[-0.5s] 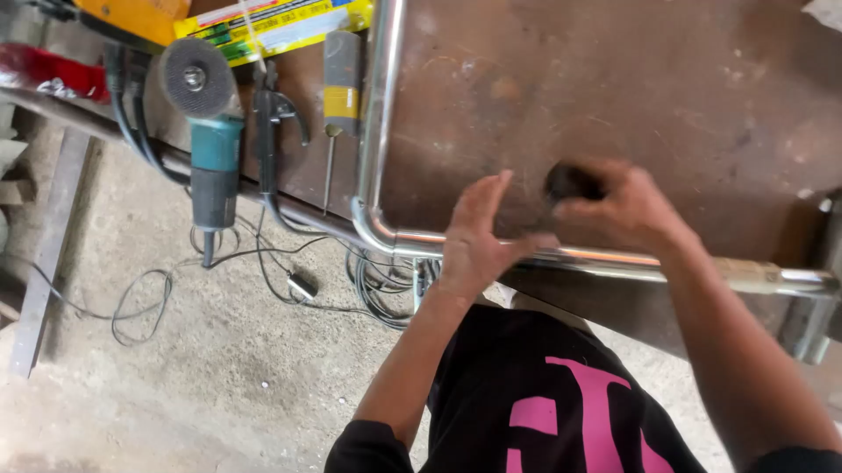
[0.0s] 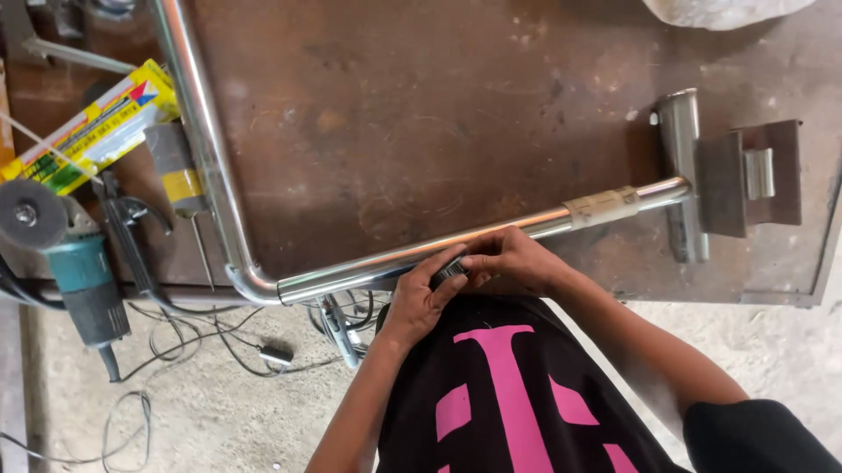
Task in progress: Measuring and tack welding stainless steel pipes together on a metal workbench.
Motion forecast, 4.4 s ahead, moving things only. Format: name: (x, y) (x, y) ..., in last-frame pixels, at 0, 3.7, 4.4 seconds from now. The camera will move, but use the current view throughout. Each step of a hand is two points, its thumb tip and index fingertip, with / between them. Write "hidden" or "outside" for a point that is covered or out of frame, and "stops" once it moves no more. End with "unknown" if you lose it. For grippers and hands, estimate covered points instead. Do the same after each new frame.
black tape measure with yellow blade: (449, 272) (166, 280) (142, 337)
left hand: (470, 280)/(465, 247) (210, 269)/(178, 277) (181, 328)/(145, 330)

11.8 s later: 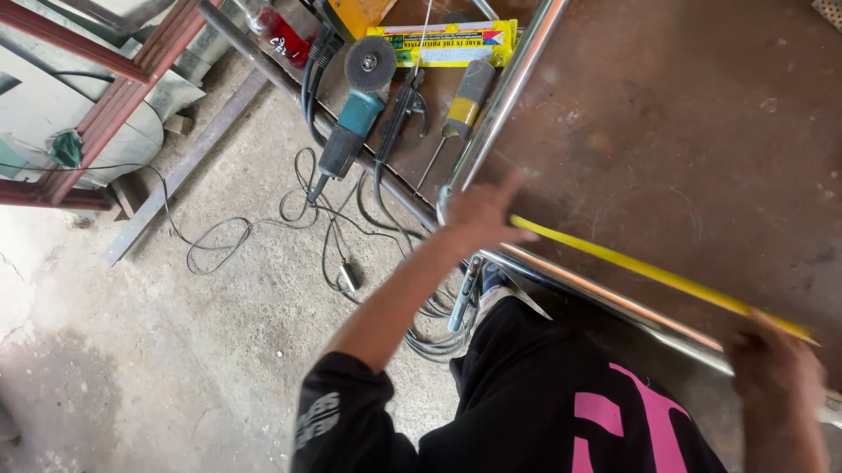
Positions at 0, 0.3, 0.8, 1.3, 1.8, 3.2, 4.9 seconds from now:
black tape measure with yellow blade: (497, 218) (523, 196) (452, 143) (424, 142) stops
straight steel pipe with cardboard wrap: (645, 318) (645, 318) (645, 318) (651, 332) (605, 312) (635, 341) (650, 354)
left hand: (534, 235)/(520, 171) (556, 209)/(527, 155) (486, 141)/(454, 118) (437, 234)/(438, 245) (435, 249)/(436, 254) (432, 262)/(436, 270) (523, 285)/(538, 270)
right hand: (763, 318)/(761, 319) (691, 332)/(685, 330) (735, 405)/(729, 406) (635, 320)/(641, 310) (467, 271)/(476, 239) (495, 301)/(503, 268) unknown

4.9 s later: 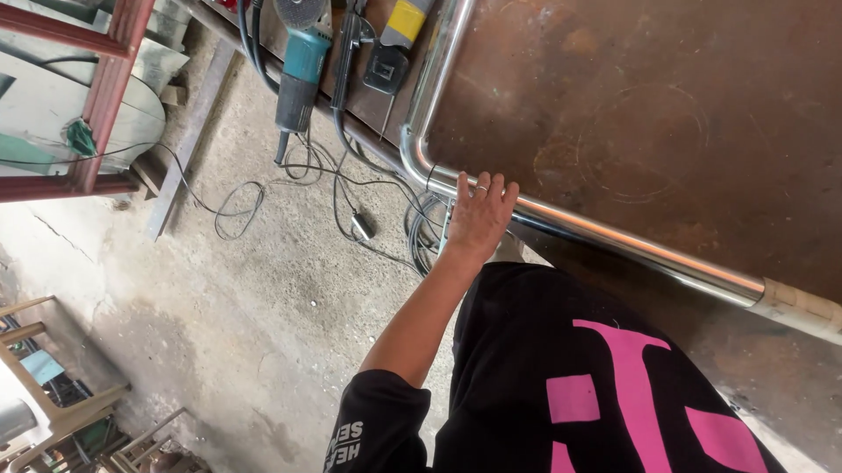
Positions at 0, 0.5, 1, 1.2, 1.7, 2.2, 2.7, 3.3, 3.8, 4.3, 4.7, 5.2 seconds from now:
straight steel pipe with cardboard wrap: (645, 256) (643, 250) (636, 246) (636, 246) (609, 234) (600, 233) (599, 231) (594, 228) (577, 226) (563, 227) (568, 216) (614, 185)
left hand: (495, 206)/(508, 187) (494, 205)/(507, 190) (471, 213)/(466, 186) (396, 189)/(401, 198) (397, 173)/(396, 176) (398, 174)/(401, 179) (391, 172)/(397, 176) (400, 171)/(406, 180) (398, 173)/(412, 187) (391, 173)/(411, 196) (375, 147)/(367, 171) (333, 76)/(314, 86)

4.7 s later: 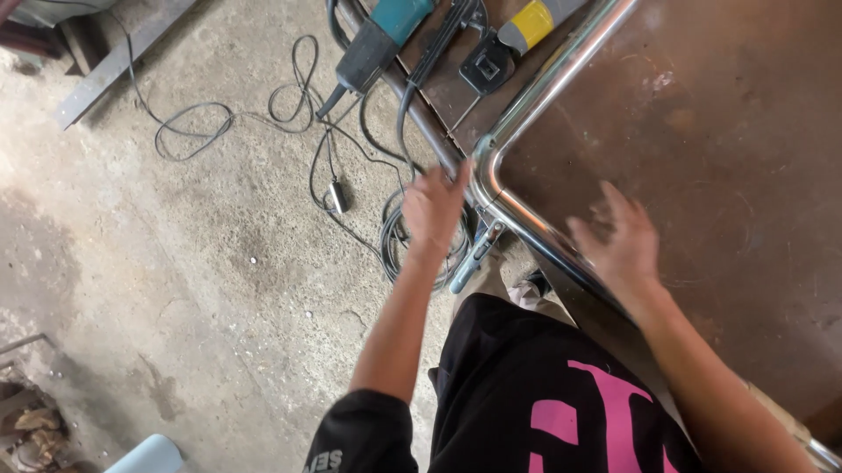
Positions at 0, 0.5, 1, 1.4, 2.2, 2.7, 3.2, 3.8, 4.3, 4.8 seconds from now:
black electrode holder with welding rod: (442, 37) (458, 24) (375, 197) (553, 283) (685, 282) (660, 272) (652, 274) (645, 271) (633, 271) (652, 261)
straight steel pipe with cardboard wrap: (651, 319) (682, 302) (694, 333) (661, 330) (661, 330) (654, 330) (651, 332) (659, 334) (650, 338) (651, 342)
left hand: (478, 161)/(451, 178) (449, 64)/(425, 62) (402, 235)/(381, 241) (561, 355)/(543, 342) (471, 106)/(450, 102) (545, 216)/(512, 191) (548, 212)/(509, 192) (518, 197)/(501, 193) (546, 203)/(500, 196) (526, 214)/(476, 208)
right hand: (568, 226)/(595, 190) (671, 288)/(681, 277) (630, 291)/(636, 274) (529, 337)/(532, 321) (644, 314)/(660, 311) (602, 305)/(635, 290) (589, 308)/(632, 289) (588, 304)/(635, 295) (584, 306)/(629, 298) (616, 269)/(636, 286)

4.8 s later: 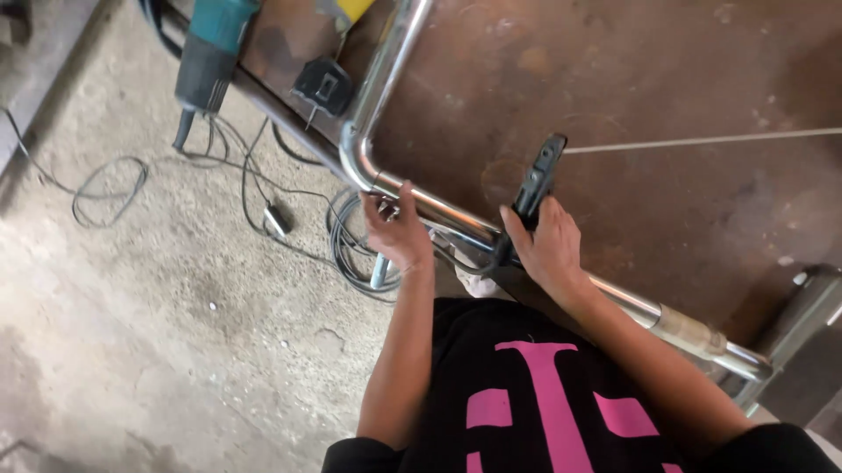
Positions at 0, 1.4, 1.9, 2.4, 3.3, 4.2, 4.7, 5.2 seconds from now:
straight steel pipe with cardboard wrap: (566, 271) (565, 291) (567, 293) (563, 292) (539, 258) (513, 244) (521, 248) (530, 246)
left hand: (408, 182)/(361, 189) (397, 217)/(361, 230) (400, 218)/(364, 227) (397, 223)/(359, 229) (386, 185)/(394, 195) (377, 181)/(376, 184) (382, 179)/(389, 190) (377, 170)/(401, 185)
right hand: (505, 211)/(533, 221) (742, 408)/(781, 413) (775, 408)/(814, 411) (814, 409)/(830, 394) (440, 214)/(452, 181) (412, 204)/(424, 170) (420, 211)/(417, 163) (429, 213)/(430, 167)

